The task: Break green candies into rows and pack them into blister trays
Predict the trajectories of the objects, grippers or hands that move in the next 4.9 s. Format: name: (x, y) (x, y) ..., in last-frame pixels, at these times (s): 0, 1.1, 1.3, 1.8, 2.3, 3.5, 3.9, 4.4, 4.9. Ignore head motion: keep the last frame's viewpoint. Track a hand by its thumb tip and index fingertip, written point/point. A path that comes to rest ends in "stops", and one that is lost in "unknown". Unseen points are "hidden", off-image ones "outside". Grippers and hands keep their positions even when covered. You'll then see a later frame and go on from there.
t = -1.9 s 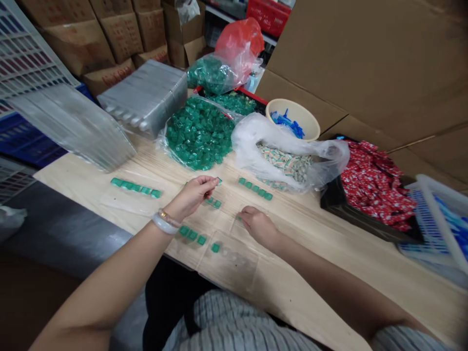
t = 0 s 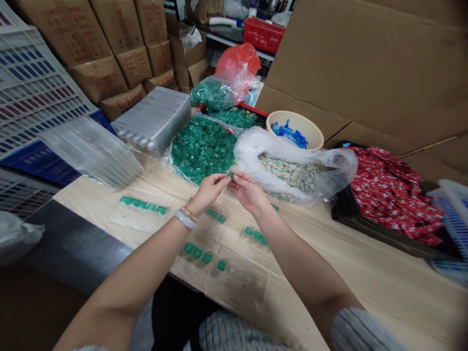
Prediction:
green square candy: (231, 175) (201, 159) hidden hidden hidden (235, 265) (234, 266) (232, 268) (230, 269)
left hand: (229, 178)/(230, 177) (203, 164)/(198, 167) (203, 172)/(199, 178) (202, 185)/(210, 179) (207, 186)/(211, 180) (237, 274)/(236, 275) (230, 267)/(233, 267) (227, 243)/(250, 247) (233, 281)/(238, 273)
right hand: (233, 176)/(235, 174) (205, 158)/(203, 158) (217, 151)/(214, 154) (214, 156)/(213, 159) (217, 154)/(214, 153) (240, 281)/(238, 272) (233, 281)/(232, 275) (242, 283)/(239, 269) (242, 284)/(243, 281)

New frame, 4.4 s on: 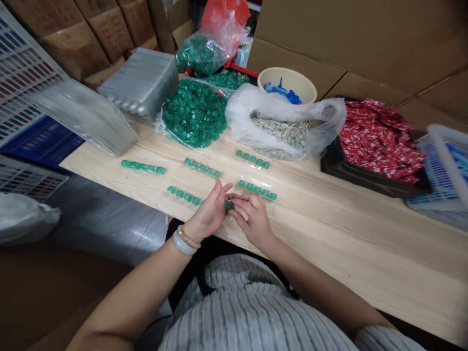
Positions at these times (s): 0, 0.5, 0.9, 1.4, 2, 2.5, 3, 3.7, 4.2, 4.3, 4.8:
green square candy: (229, 205) (234, 216) stops
green square candy: hidden hidden hidden hidden hidden hidden hidden (210, 128) (203, 141) (214, 141) (241, 217)
green square candy: hidden hidden hidden hidden hidden hidden hidden (191, 115) (187, 136) (187, 142) (221, 172)
left hand: (217, 178)/(238, 184) (227, 217)/(231, 212) (205, 164)/(206, 164) (190, 130)/(192, 130) (195, 131)/(197, 129) (206, 125)/(211, 127) (194, 115)/(199, 118) (191, 118)/(198, 116) (188, 139)/(193, 135) (190, 151)/(197, 145) (229, 214)/(238, 211)
right hand: (232, 209)/(229, 201) (235, 219)/(236, 218) (242, 177)/(238, 177) (215, 134)/(214, 133) (214, 139)/(213, 137) (209, 119)/(209, 119) (204, 112)/(202, 111) (207, 123)/(209, 121) (203, 142)/(201, 142) (213, 148)/(213, 148) (241, 222)/(239, 219)

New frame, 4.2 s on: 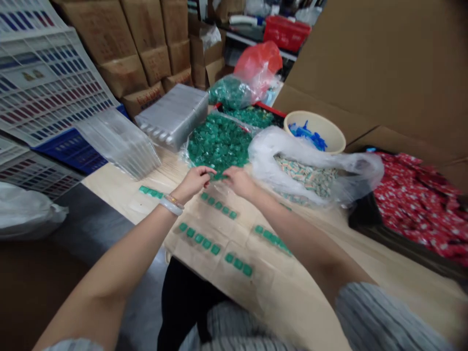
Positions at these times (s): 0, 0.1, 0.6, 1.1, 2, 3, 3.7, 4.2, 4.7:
green square candy: (223, 175) (236, 179) (254, 272) (256, 277) stops
green square candy: (212, 175) (212, 185) (244, 227) (291, 287) (271, 288) stops
left hand: (211, 178)/(217, 174) (213, 194)/(220, 188) (245, 274)/(255, 270) (299, 298)/(295, 300) (264, 293)/(267, 287) (273, 304)/(278, 295) (273, 306)/(278, 298) (275, 298)/(275, 293) (263, 295)/(264, 291)
right hand: (225, 180)/(222, 178) (237, 192)/(235, 190) (256, 283)/(253, 276) (300, 303)/(294, 289) (296, 306)/(287, 297) (298, 300)/(300, 307) (289, 289)/(287, 296) (295, 286)/(290, 288) (289, 292)/(287, 290)

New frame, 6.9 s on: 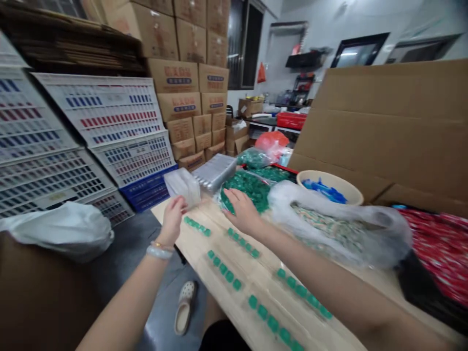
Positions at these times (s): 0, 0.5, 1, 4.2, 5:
stack of clear blister trays: (183, 186) (180, 185) (184, 181) hidden outside
left hand: (185, 198)/(186, 197) (163, 190)/(169, 189) (169, 180)/(170, 178) unknown
right hand: (223, 208)/(224, 190) (174, 196)/(185, 179) (178, 191)/(190, 172) unknown

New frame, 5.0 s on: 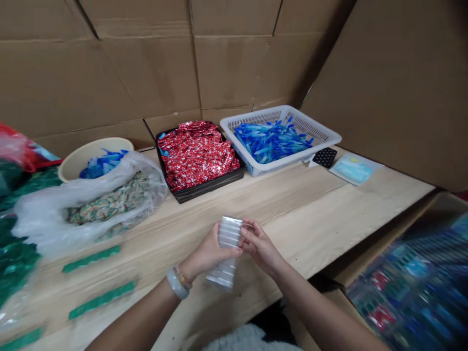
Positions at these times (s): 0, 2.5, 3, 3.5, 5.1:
stack of clear blister trays: (226, 251) (274, 230) (274, 236) (260, 240) (225, 236)
clear blister tray: hidden hidden (289, 246) (338, 232) (347, 220)
left hand: (243, 251)/(236, 225) (292, 235)/(280, 217) (284, 232)/(268, 215) (281, 236)/(264, 220) (241, 232)/(230, 216)
right hand: (244, 229)/(245, 222) (293, 222)/(289, 225) (310, 237)/(312, 245) (347, 246)/(354, 238) (293, 202)/(291, 202)

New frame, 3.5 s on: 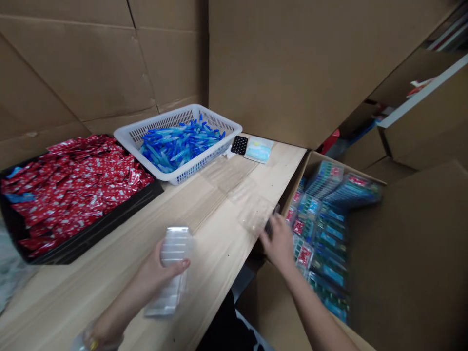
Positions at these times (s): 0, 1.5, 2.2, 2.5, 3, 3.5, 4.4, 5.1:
stack of clear blister trays: (170, 271) (118, 294) (181, 236) (164, 254) (142, 303) (140, 334) outside (153, 300)
clear blister tray: (256, 213) (260, 199) (260, 199) (250, 200) (250, 211) stops
clear blister tray: hidden (197, 201) (186, 208) stops
clear blister tray: hidden hidden hidden hidden hidden (212, 249) (208, 227) (208, 227)
left hand: (191, 255)/(180, 239) (137, 279)/(132, 258) (188, 227)/(190, 215) (172, 242)/(176, 226) (165, 294)/(161, 258) unknown
right hand: (260, 225)/(264, 215) (214, 202)/(215, 201) (213, 187)/(218, 173) (252, 196)/(261, 188) (161, 274)/(169, 272) (212, 253)/(217, 256) outside (257, 288)/(260, 289)

